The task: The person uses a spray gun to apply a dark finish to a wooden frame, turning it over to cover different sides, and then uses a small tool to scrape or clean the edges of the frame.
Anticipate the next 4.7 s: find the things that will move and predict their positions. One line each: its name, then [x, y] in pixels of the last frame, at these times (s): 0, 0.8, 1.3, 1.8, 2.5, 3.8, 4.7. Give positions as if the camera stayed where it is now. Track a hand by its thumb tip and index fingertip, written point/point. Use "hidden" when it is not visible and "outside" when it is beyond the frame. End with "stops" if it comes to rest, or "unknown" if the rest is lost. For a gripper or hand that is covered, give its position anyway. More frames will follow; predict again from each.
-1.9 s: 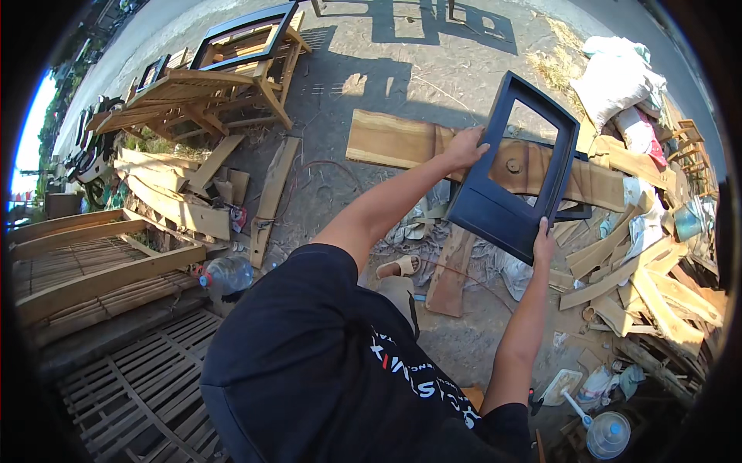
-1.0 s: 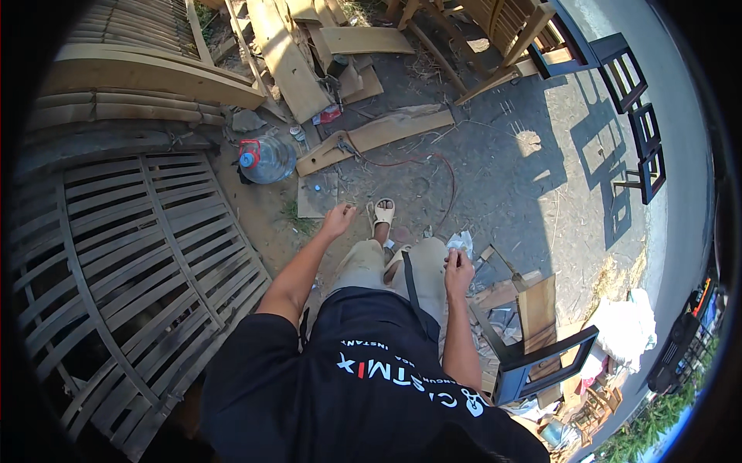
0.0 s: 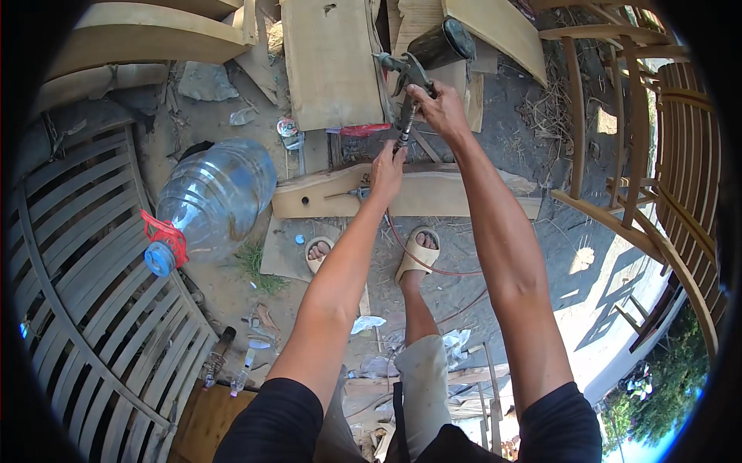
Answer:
spray gun with dark paint cup: [420, 69] [464, 80] [417, 66] [412, 70] [412, 70] hidden hidden
small air blow gun with thin nozzle: [361, 191] [361, 191] [361, 191] [361, 191] [479, 372] outside outside
red air hose: [412, 255] [439, 316] [452, 293] [425, 306] [359, 406] outside outside
left hand: [406, 149]/[400, 141] [451, 227]/[443, 215] [414, 304]/[404, 295] [388, 327]/[384, 315] [380, 414]/[380, 400] outside outside
right hand: [409, 88]/[415, 97] [465, 122]/[473, 121] [424, 92]/[437, 89] [378, 190]/[392, 182] [461, 398]/[478, 386] outside outside

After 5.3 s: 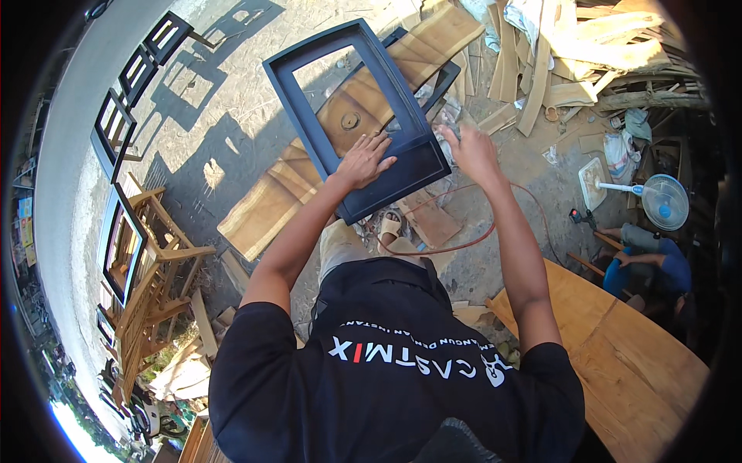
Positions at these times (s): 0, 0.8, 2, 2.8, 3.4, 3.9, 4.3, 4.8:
small air blow gun with thin nozzle: [448, 130] [336, 113] [438, 92] [277, 50] [403, 205] [467, 231] [401, 170] [406, 138]
red air hose: [458, 247] [400, 194] [456, 227] [388, 157] [463, 182] [466, 309] [508, 171] [478, 133]
left hand: [394, 159]/[389, 137] [318, 135]/[299, 114] [401, 135]/[402, 113] [303, 89]/[277, 78] [346, 185]/[324, 159] [356, 208]/[351, 171] [317, 176]/[327, 171] [320, 171]/[326, 166]
right hand: [440, 129]/[458, 137] [330, 108]/[357, 110] [423, 90]/[437, 106] [271, 53]/[304, 50] [390, 207]/[409, 211] [463, 223]/[458, 231] [396, 169]/[414, 174] [399, 130]/[423, 140]

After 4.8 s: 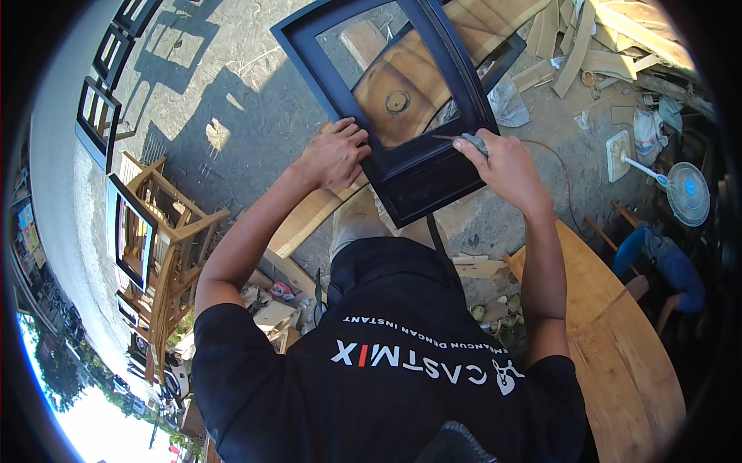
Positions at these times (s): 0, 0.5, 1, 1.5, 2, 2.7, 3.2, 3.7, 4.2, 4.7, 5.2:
dark painted wooden frame: [392, 102] [400, 90] [413, 109] [432, 109] [432, 115] [405, 93] [403, 90] [396, 89] [399, 83] [393, 83] [403, 93]
small air blow gun with thin nozzle: [471, 142] outside [560, 199] [515, 228] [547, 188] [396, 10] [329, 10] [378, 60] [398, 81] outside outside
red air hose: [556, 160] [510, 136] [563, 251] [536, 246] [564, 233] hidden hidden [554, 140] [591, 171] [587, 173] [466, 99]
left hand: [357, 162]/[363, 154] [404, 12]/outside [481, 114]/[475, 100] [446, 191]/[472, 169] [473, 147]/[486, 128] outside/[341, 4] [275, 32]/[295, 26] [304, 57]/[298, 56] [312, 72]/[295, 62] [330, 86]/[305, 72] [282, 30]/[301, 21]
right hand: [467, 137]/[489, 145] outside [552, 192]/[544, 211] [521, 221]/[511, 222] [544, 184]/[534, 187] outside/[409, 16] [308, 13]/[345, 15] [355, 70]/[385, 71] [389, 84]/[421, 87] outside outside

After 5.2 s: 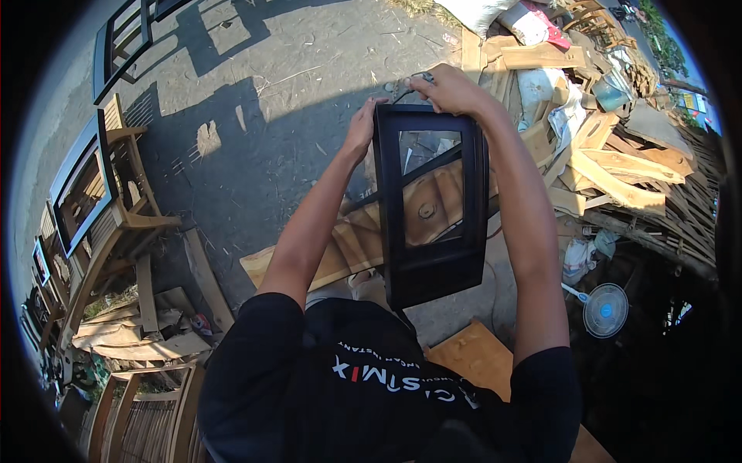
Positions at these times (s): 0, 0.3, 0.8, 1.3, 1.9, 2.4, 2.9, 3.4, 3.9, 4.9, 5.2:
dark painted wooden frame: [431, 203] [431, 196] [431, 204] [437, 214] [438, 218] [432, 208] [415, 197] [429, 195] [444, 208] [433, 207] [432, 207]
small air blow gun with thin nozzle: [422, 80] [463, 104] [449, 250] [458, 287] [494, 300] [529, 209] [526, 241] [500, 318] [497, 302] [476, 127] [488, 147]
red air hose: [494, 234] [505, 229] hidden hidden [473, 357] [502, 271] [500, 286] [527, 299] [533, 319] hidden hidden
left hand: [368, 100]/[381, 100] [366, 99]/[386, 102] [394, 192]/[380, 167] [395, 298]/[384, 277] [409, 287]/[424, 262] [481, 195]/[476, 182] [480, 143]/[472, 129] [453, 282]/[476, 271] [434, 283]/[457, 265] [410, 249]/[408, 227] [410, 251]/[408, 230]
right hand: [414, 77]/[435, 93] [453, 101]/[472, 118] [440, 250]/[458, 247] [452, 294]/[465, 291] [494, 299]/[489, 302] [528, 205]/[517, 216] [524, 239]/[518, 249] [494, 315]/[486, 322] [492, 304]/[488, 301] [463, 127]/[469, 140] [480, 150]/[491, 161]

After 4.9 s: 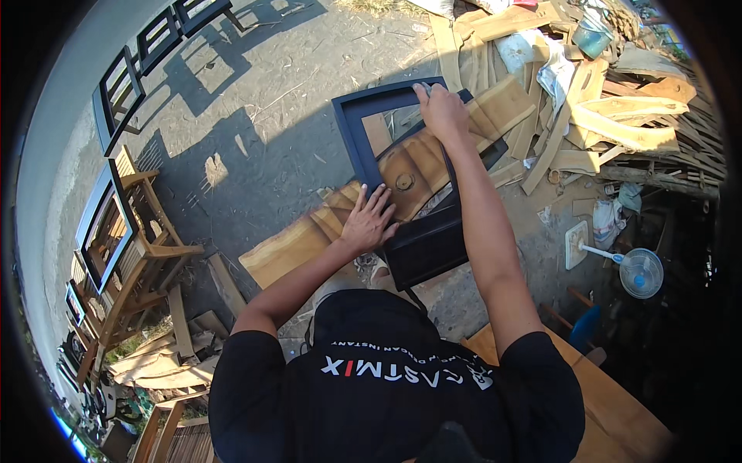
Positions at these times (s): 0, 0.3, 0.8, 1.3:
small air blow gun with thin nozzle: [424, 89] [444, 105] [467, 258] [473, 290]
red air hose: hidden hidden [507, 229] [532, 291]
left hand: [397, 226]/[392, 205] [397, 228]/[393, 208] [391, 244]/[393, 229] [387, 236]/[385, 220]
right hand: [408, 92]/[424, 105] [435, 110]/[454, 119] [467, 250]/[477, 261] [470, 292]/[469, 293]

